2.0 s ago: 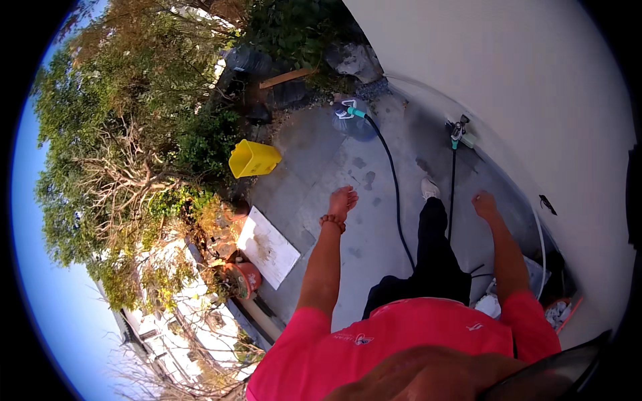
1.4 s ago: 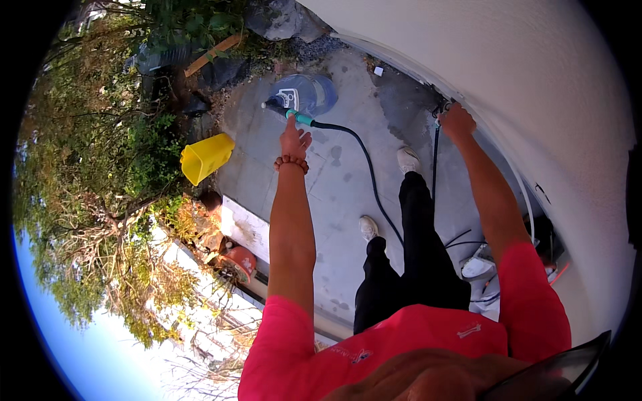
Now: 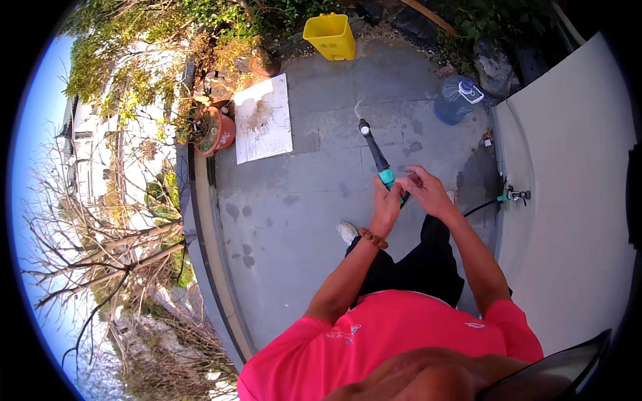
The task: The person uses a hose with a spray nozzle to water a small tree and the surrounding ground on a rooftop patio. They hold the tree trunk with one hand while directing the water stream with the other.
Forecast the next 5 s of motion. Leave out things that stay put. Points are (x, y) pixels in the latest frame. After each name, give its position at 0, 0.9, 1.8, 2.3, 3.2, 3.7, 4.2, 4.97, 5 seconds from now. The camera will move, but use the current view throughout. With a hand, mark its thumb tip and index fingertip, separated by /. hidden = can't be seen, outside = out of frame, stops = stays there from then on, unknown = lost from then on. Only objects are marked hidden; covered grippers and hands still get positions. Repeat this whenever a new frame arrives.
garden hose with black and teal spray nozzle: (378, 158) (168, 221) (147, 272) (151, 289) (171, 295) (182, 303) (195, 283) (202, 269) (203, 268)
left hand: (399, 179)/(393, 180) (295, 316)/(298, 315) (301, 327)/(304, 325) (278, 335)/(284, 335) (216, 329)/(220, 329) (185, 302)/(189, 303) (195, 281)/(201, 282) (204, 264)/(208, 267) (204, 264)/(209, 268)
right hand: (404, 179)/(410, 171) (181, 220)/(182, 208) (153, 268)/(152, 258) (156, 287)/(156, 278) (174, 297)/(174, 291) (188, 309)/(185, 302) (238, 314)/(239, 311) (250, 308)/(253, 308) (251, 309)/(254, 309)

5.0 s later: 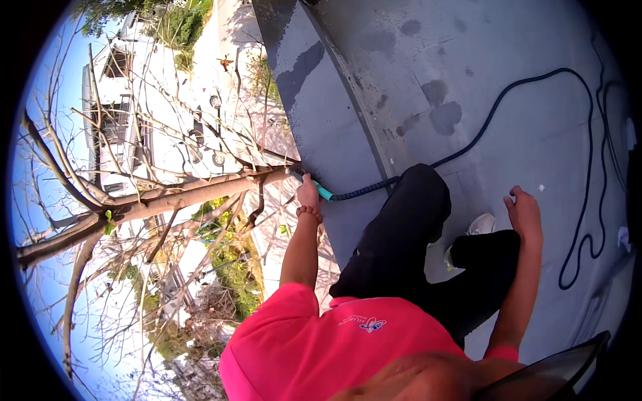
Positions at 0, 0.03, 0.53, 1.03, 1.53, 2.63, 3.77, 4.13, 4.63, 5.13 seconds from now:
garden hose with black and teal spray nozzle: (307, 180) (312, 176) (316, 169) (319, 172) (317, 174) (316, 175) (313, 178) (314, 177) (313, 175) (307, 187)
left hand: (310, 169)/(322, 181) (312, 168)/(324, 181) (317, 163)/(328, 176) (319, 165)/(327, 177) (314, 170)/(327, 181) (325, 169)/(339, 180) (316, 170)/(332, 184) (318, 170)/(332, 182) (317, 165)/(328, 169) (316, 176)/(328, 177)
right hand: (509, 201)/(515, 197) (511, 203)/(517, 199) (531, 203)/(537, 203) (527, 187)/(535, 185) (513, 201)/(522, 197) (470, 202)/(477, 192) (470, 209)/(468, 199) (465, 205)/(463, 197) (465, 204)/(462, 193) (337, 198)/(318, 182)

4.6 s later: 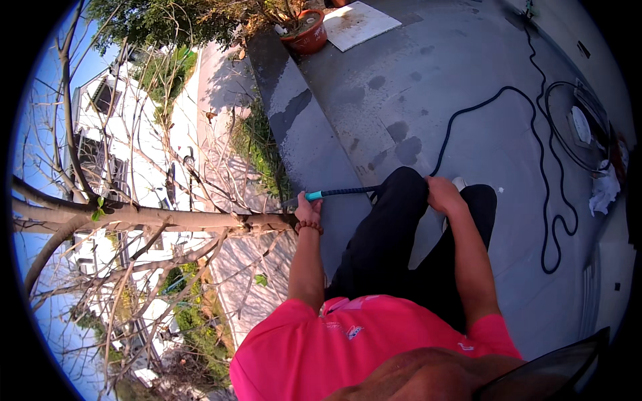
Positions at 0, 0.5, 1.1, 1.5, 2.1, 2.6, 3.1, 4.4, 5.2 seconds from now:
garden hose with black and teal spray nozzle: (297, 200) (295, 203) (308, 206) (298, 214) (296, 224) (291, 212) (294, 214) (301, 219) (303, 220)
left hand: (301, 190)/(310, 196) (304, 191)/(314, 194) (229, 234)/(222, 233) (131, 253)/(127, 268) (136, 248)/(134, 264) stops
right hand: (432, 192)/(428, 186) (329, 191)/(315, 175) (325, 208)/(326, 199) (315, 214)/(316, 205) (314, 216)/(311, 210) (310, 213)/(310, 205) (306, 215)/(303, 210) (314, 218)/(309, 214) (315, 218)/(312, 215)

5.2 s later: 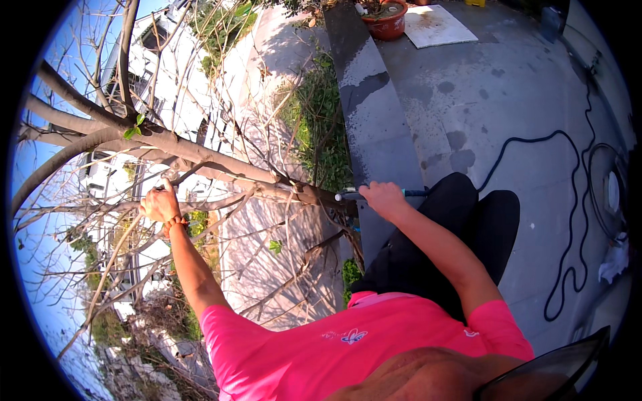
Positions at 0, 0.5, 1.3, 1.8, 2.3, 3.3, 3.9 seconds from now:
garden hose with black and teal spray nozzle: (358, 195) (345, 177) (332, 180) (346, 187) (338, 191) (339, 194) (341, 176)
left hand: (164, 177)/(155, 192) (166, 174)/(157, 192) (166, 177)/(156, 193) (149, 155)/(131, 172) (76, 69)/(75, 77) (68, 85)/(66, 97) (71, 84)/(68, 92)
right hand: (371, 196)/(369, 193) (361, 178)/(356, 173) (351, 182)/(346, 172) (363, 187)/(360, 183) (354, 190)/(351, 187) (355, 197)/(351, 192) (358, 178)/(356, 177)

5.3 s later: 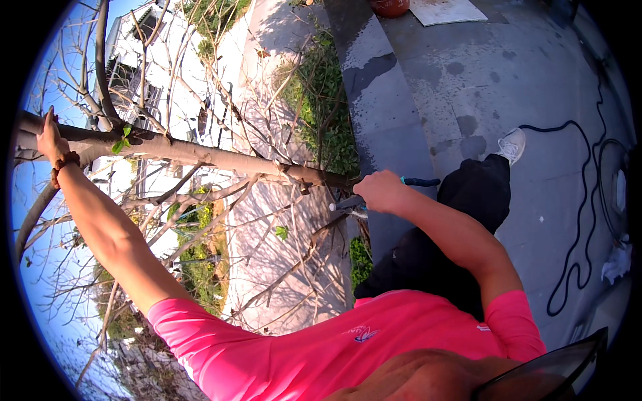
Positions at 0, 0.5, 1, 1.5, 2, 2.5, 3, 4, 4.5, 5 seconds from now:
garden hose with black and teal spray nozzle: (353, 202) (355, 203) (356, 202) (352, 192) (353, 198) (352, 176) (350, 177) (351, 191) (348, 204) (349, 203)
right hand: (372, 197)/(369, 195) (374, 199)/(371, 198) (378, 200)/(371, 195) (374, 190)/(371, 188) (373, 192)/(371, 191) (373, 182)/(369, 179) (368, 185)/(366, 181) (357, 201)/(368, 191) (357, 213)/(366, 201) (354, 209)/(366, 199)

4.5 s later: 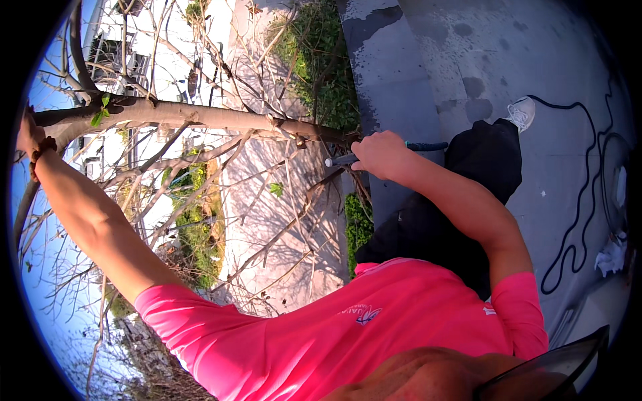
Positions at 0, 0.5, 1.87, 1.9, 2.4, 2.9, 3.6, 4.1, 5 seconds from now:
garden hose with black and teal spray nozzle: (349, 159) (350, 159) (352, 160) (350, 155) (347, 149) (348, 149) (344, 137) (344, 135) (344, 125)
right hand: (358, 169)/(369, 157) (355, 166)/(369, 155) (358, 162)/(370, 151) (359, 162)/(370, 151) (356, 160)/(364, 148) (357, 159)/(366, 149) (353, 152)/(362, 140) (353, 148)/(361, 137) (350, 136)/(363, 127)

